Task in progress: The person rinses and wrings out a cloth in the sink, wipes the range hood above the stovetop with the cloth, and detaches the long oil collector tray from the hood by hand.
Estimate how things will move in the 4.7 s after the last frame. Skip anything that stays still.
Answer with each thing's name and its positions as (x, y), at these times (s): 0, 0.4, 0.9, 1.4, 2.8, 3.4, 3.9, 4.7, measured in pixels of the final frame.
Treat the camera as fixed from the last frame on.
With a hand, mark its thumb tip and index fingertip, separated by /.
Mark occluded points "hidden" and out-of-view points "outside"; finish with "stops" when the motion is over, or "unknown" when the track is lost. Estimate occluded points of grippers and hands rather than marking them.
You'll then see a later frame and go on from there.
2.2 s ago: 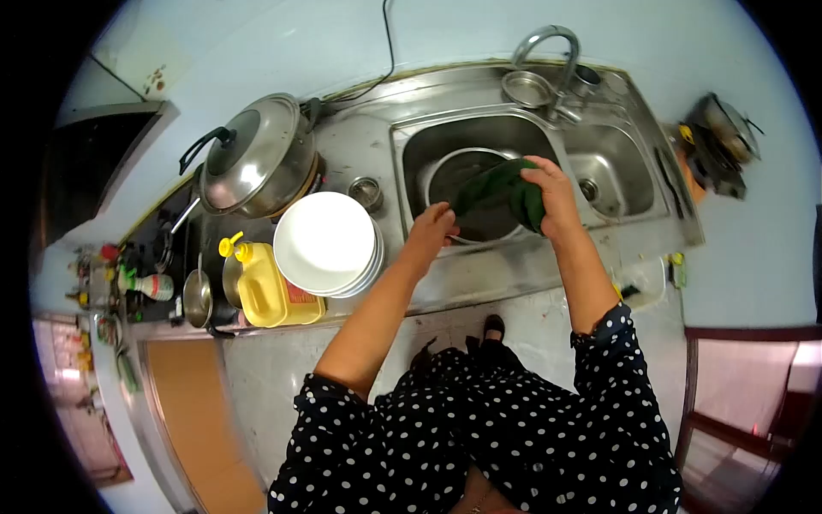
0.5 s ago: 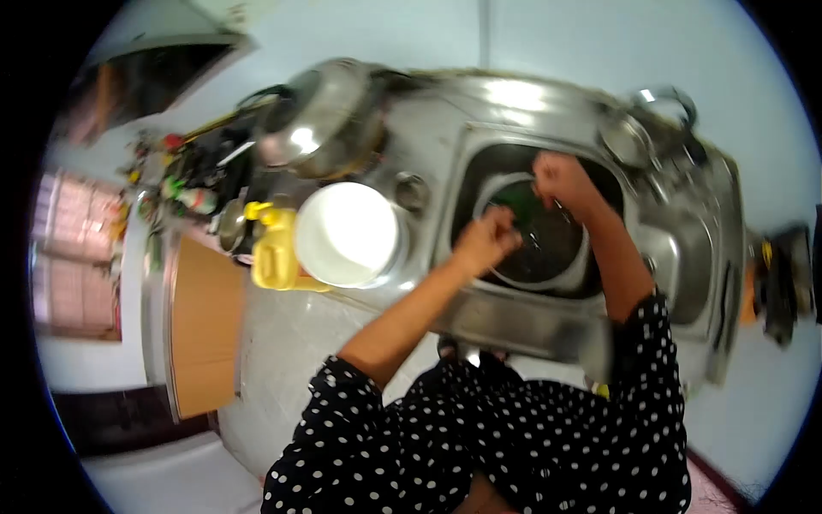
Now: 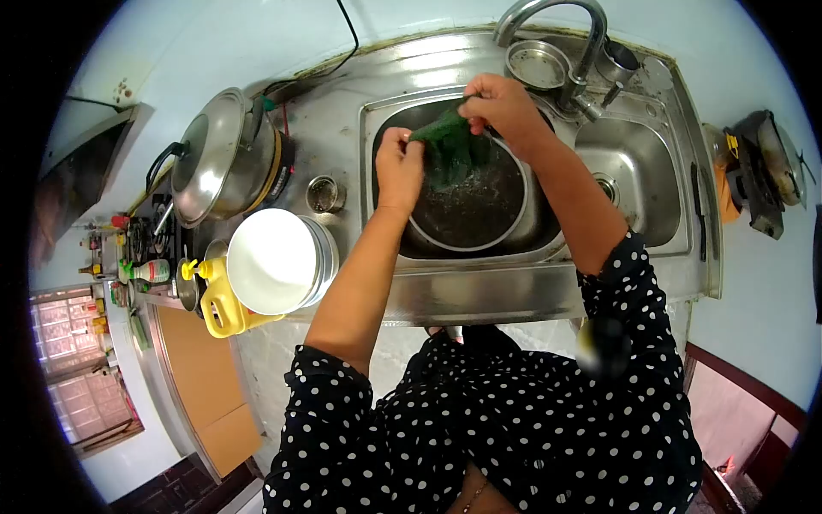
green cloth: (450, 145) (470, 190) (491, 166) (461, 152) (452, 184) (459, 204) (460, 200) (436, 191)
left hand: (420, 140)/(417, 141) (449, 221)/(446, 202) (489, 148)/(498, 135) (389, 150)/(390, 128) (432, 174)/(438, 161) (462, 165)/(464, 163) (470, 171)/(456, 158) (383, 144)/(456, 99)
right hand: (462, 110)/(463, 104) (492, 198)/(489, 186) (474, 194)/(484, 146) (512, 127)/(501, 122) (441, 207)/(441, 190) (458, 211)/(444, 213) (452, 220)/(456, 198) (469, 177)/(417, 213)

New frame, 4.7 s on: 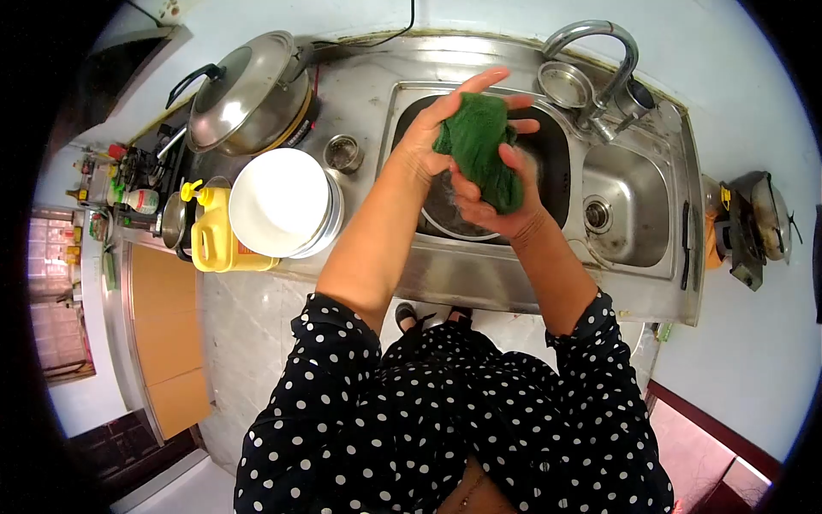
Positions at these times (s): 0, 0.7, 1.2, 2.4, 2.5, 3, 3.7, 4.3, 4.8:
green cloth: (480, 148) (496, 145) (476, 154) (502, 164) (496, 166) (479, 182) (491, 172) (508, 161) (496, 162)
left hand: (453, 92)/(514, 79) (510, 124)/(501, 113) (483, 154)/(474, 150) (483, 141)/(512, 131) (481, 148)/(495, 137) (461, 179)/(468, 170) (477, 133)/(516, 112) (529, 133)/(514, 134) (510, 138)/(503, 129)
right hand: (511, 143)/(456, 166) (463, 176)/(461, 158) (453, 193)/(478, 173) (484, 191)/(485, 180) (481, 189)/(482, 176) (476, 201)/(483, 177) (500, 189)/(463, 199) (481, 189)/(487, 184) (469, 183)/(476, 180)

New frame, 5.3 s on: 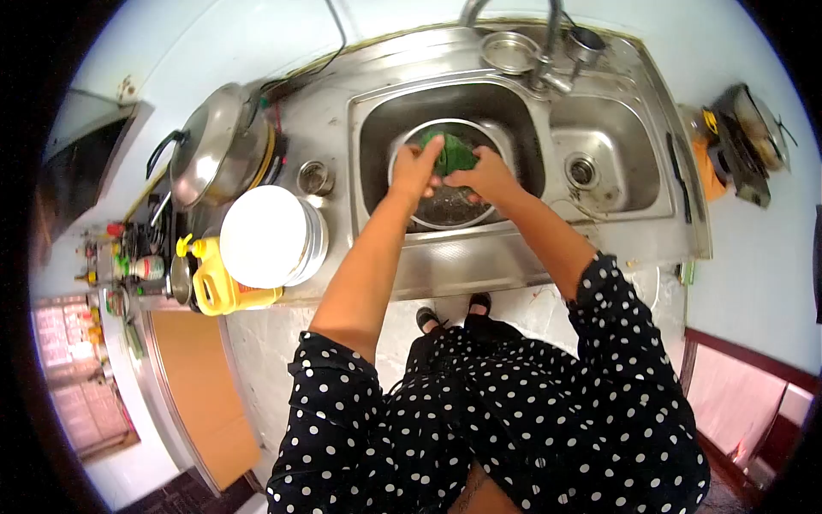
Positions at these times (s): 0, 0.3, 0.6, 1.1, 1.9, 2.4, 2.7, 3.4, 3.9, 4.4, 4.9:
green cloth: (450, 154) (437, 196) (388, 320) (297, 479) (218, 461) (207, 429) (198, 423) (170, 397) (134, 377) (119, 372) (98, 349)
left hand: (442, 141)/(428, 153) (434, 193)/(424, 185) (369, 336)/(364, 296) (283, 486)/(270, 478) (210, 457)/(206, 457) (186, 440)/(184, 440) (172, 437)/(168, 431) (158, 413)/(158, 408) (129, 387)/(131, 384) (117, 380)/(119, 381) (89, 363)/(91, 352)
right hand: (448, 184)/(462, 165) (439, 228)/(455, 197) (408, 341)/(403, 304) (304, 480)/(297, 463) (249, 420)/(250, 413) (210, 417)/(217, 418) (184, 415)/(190, 420) (169, 373)/(175, 384) (128, 360)/(130, 363) (101, 347)/(105, 348) (94, 327)/(100, 326)

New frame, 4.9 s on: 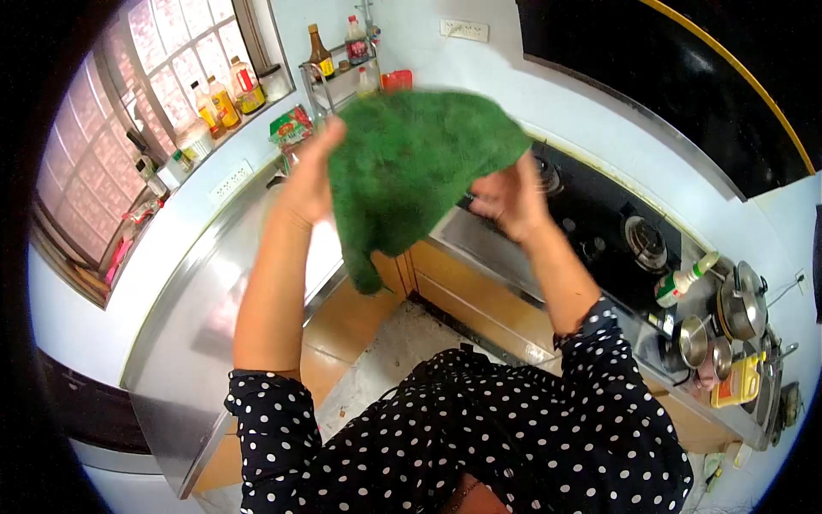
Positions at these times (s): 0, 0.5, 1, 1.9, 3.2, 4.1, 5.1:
green cloth: (411, 164) (432, 172) (465, 179) (629, 82) (762, 104) outside outside
left hand: (340, 122)/(377, 125) (365, 142)/(370, 130) (378, 133)/(388, 104) (565, 80)/(564, 69) (451, 122)/(457, 113) (400, 117)/(405, 111) (417, 77)/(425, 68)
right hand: (518, 151)/(484, 161) (496, 150)/(488, 149) (538, 137)/(531, 126) (685, 109)/(700, 114) (750, 70)/(763, 74) outside outside

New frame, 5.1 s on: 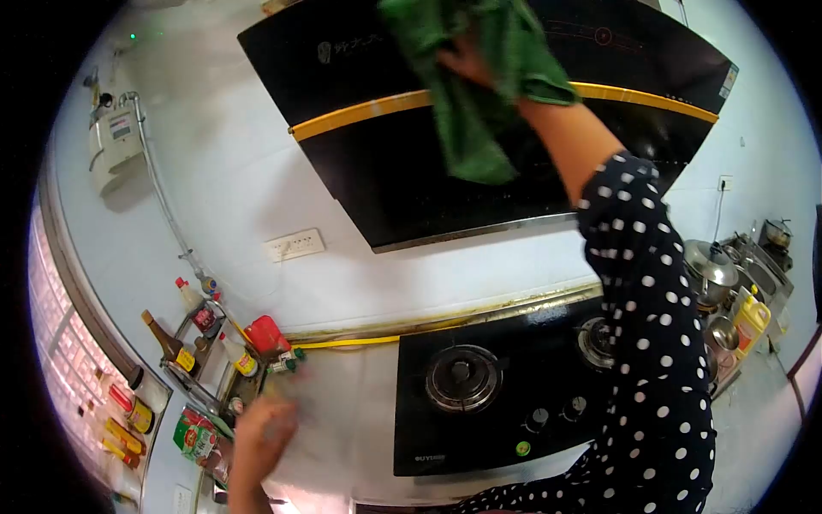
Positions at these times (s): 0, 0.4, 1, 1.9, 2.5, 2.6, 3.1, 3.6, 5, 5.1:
green cloth: (475, 71) (640, 79) (395, 109) (633, 137) (684, 131) (668, 123) (674, 126) (666, 131) (696, 152) (691, 153)
left hand: (290, 428)/(290, 409) (266, 102)/(271, 45) (267, 81)/(282, 24) (324, 70)/(269, 36) (325, 78)/(273, 38) stops
right hand: (434, 50)/outside (599, 46)/(632, 26) (368, 71)/(358, 48) (648, 73)/(671, 58) (683, 86)/(706, 95) (660, 68)/(688, 73) (696, 59)/(708, 46) (672, 84)/(690, 84) (689, 140)/(701, 135) (685, 138)/(697, 134)

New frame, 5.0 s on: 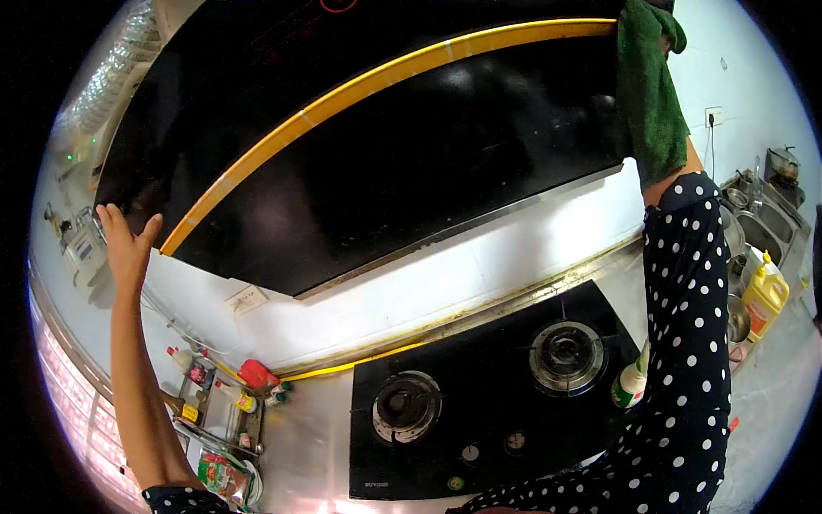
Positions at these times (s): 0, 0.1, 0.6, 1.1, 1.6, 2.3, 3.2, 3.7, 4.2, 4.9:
green cloth: (649, 87) (643, 91) (335, 137) (183, 270) (292, 232) (372, 189) (284, 269) (492, 165) (384, 173) (632, 102)
right hand: (633, 72)/(650, 59) (626, 70)/(645, 60) (247, 98)/(257, 50) (154, 261)/(144, 252) (237, 205)/(223, 186) (320, 161)/(320, 105) (246, 256)/(227, 242) (448, 134)/(451, 93) (355, 138)/(358, 86) (627, 42)/(661, 47)

